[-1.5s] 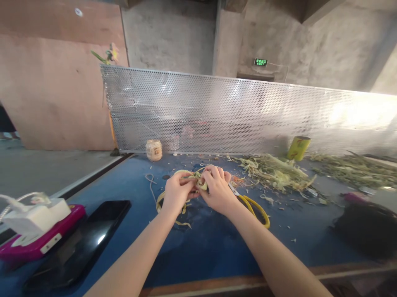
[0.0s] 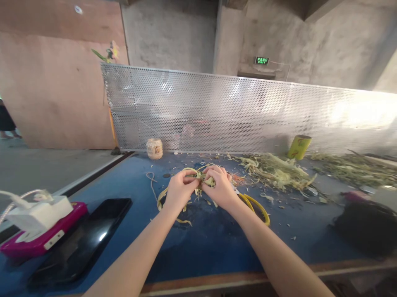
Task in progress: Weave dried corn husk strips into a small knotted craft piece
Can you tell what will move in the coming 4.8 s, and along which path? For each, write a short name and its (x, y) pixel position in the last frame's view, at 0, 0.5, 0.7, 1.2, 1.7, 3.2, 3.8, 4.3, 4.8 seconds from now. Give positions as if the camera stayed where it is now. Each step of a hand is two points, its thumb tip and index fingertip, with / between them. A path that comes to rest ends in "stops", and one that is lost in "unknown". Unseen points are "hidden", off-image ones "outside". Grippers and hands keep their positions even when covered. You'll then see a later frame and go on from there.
knotted corn husk strip piece: (200, 177) (199, 173) (196, 171) (198, 170) (197, 172) (195, 175) (195, 174) (204, 173) (205, 170)
left hand: (201, 181)/(198, 175) (198, 175)/(194, 171) (195, 171)/(189, 168) (196, 172)/(191, 170) (198, 173)/(191, 169) (195, 170)/(188, 164) (199, 171)/(190, 159) (204, 174)/(203, 180) (210, 181)/(204, 169)
right hand: (205, 184)/(207, 185) (200, 181)/(210, 166) (198, 183)/(203, 188) (195, 182)/(197, 196) (199, 187)/(198, 197) (196, 188)/(199, 196) (196, 190)/(198, 200) (208, 171)/(207, 177) (212, 165)/(210, 172)

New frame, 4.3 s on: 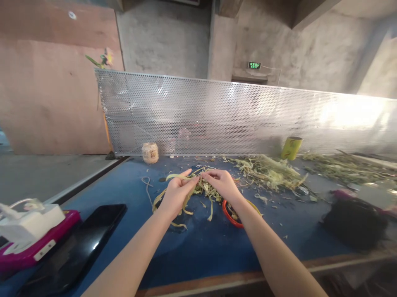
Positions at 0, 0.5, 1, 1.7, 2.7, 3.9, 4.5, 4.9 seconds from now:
left hand: (198, 178)/(197, 184) (204, 184)/(199, 172) (198, 181)/(191, 169) (199, 180)/(191, 167) (202, 184)/(190, 167) (201, 179)/(193, 164) (203, 181)/(193, 162) (202, 180)/(189, 162)
right hand: (203, 174)/(201, 180) (206, 169)/(205, 176) (200, 186)/(197, 184) (198, 183)/(198, 182) (200, 177)/(203, 180) (200, 175)/(195, 174) (205, 175)/(204, 176) (201, 176)/(199, 184)

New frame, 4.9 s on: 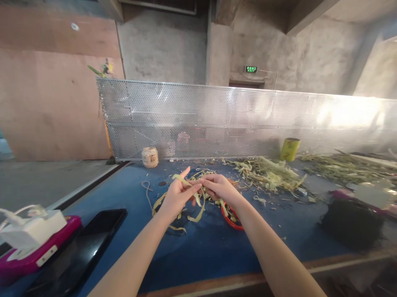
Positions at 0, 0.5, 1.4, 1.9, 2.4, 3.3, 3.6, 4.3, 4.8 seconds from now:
left hand: (200, 184)/(188, 166) (205, 191)/(190, 166) (200, 183)/(187, 166) (195, 179)/(178, 164) (193, 175)/(176, 167) (196, 185)/(181, 169) (196, 186)/(183, 169) (191, 179)/(179, 169) (193, 181)/(178, 167)
right hand: (199, 180)/(198, 187) (197, 184)/(194, 185) (201, 175)/(204, 179) (195, 186)/(195, 187) (199, 179)/(197, 185) (202, 190)/(195, 187) (201, 193)/(192, 195) (198, 189)/(195, 188) (198, 184)/(197, 181)

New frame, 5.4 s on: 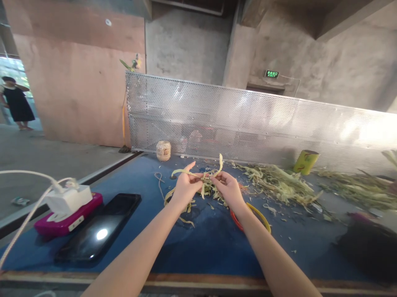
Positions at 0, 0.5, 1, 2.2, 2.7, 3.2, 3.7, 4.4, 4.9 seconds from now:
knotted corn husk strip piece: (208, 177) (208, 177) (207, 179) (206, 182) (208, 182) (208, 181) (207, 183) (205, 184) (209, 185)
left hand: (205, 183)/(195, 162) (210, 179)/(198, 163) (207, 183)/(196, 162) (214, 184)/(199, 164) (212, 182)/(198, 164) (213, 188)/(209, 174) (212, 187)/(211, 186) (206, 185)/(199, 170) (211, 191)/(215, 184)
right hand: (211, 177)/(213, 180) (209, 179)/(212, 183) (211, 183)/(212, 183) (210, 185)/(209, 186) (211, 183)/(211, 183) (210, 182)/(214, 185) (210, 183)/(213, 184) (212, 186)/(213, 190) (215, 184)/(212, 189)

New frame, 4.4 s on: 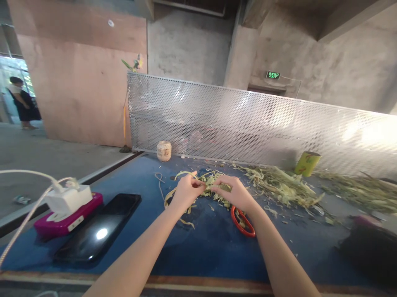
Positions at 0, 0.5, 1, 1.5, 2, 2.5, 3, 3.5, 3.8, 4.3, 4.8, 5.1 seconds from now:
knotted corn husk strip piece: (205, 185) (209, 186) (205, 186) (207, 185) (206, 187) (204, 185) (204, 183) (204, 185) (205, 185) (204, 177) (202, 176) (196, 175)
left hand: (207, 186)/(199, 171) (212, 193)/(215, 185) (217, 190)/(215, 197) (221, 196)/(223, 196) (219, 188)/(219, 186) (215, 185)/(216, 182) (216, 185)/(213, 179) (217, 188)/(218, 182) (215, 189)/(216, 181) (209, 177)/(209, 174) (207, 175)/(207, 172) (194, 172)/(193, 170)
right hand: (213, 188)/(214, 191) (216, 185)/(212, 190) (210, 187)/(206, 181) (214, 182)/(210, 182) (225, 176)/(210, 171) (213, 187)/(208, 181) (216, 188)/(209, 181) (214, 190)/(208, 183) (214, 192)/(206, 187) (214, 185)/(219, 193) (208, 190)/(211, 200) (220, 190)/(224, 199)

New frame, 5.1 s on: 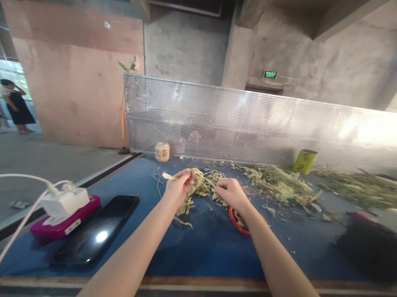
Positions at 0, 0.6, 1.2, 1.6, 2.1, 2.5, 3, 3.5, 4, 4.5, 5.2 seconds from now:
knotted corn husk strip piece: (194, 175) (203, 180) (204, 180) (205, 185) (209, 183) (207, 181) (207, 184) (207, 183) (203, 178) (205, 178) (208, 177)
left hand: (192, 173)/(191, 171) (208, 180)/(197, 167) (206, 180)/(197, 166) (213, 186)/(204, 171) (218, 197)/(213, 175) (214, 192)/(204, 171) (212, 187)/(200, 168) (207, 181)/(194, 163) (203, 175)/(186, 159) (212, 188)/(187, 165) (212, 183)/(187, 164)
right hand: (218, 190)/(222, 198) (207, 188)/(211, 195) (214, 185)/(217, 195) (211, 183)/(209, 188) (213, 177)/(215, 179) (210, 178)/(209, 186) (212, 181)/(210, 188) (210, 183)/(211, 189) (212, 179)/(212, 182) (210, 180)/(209, 181) (216, 173)/(209, 180)

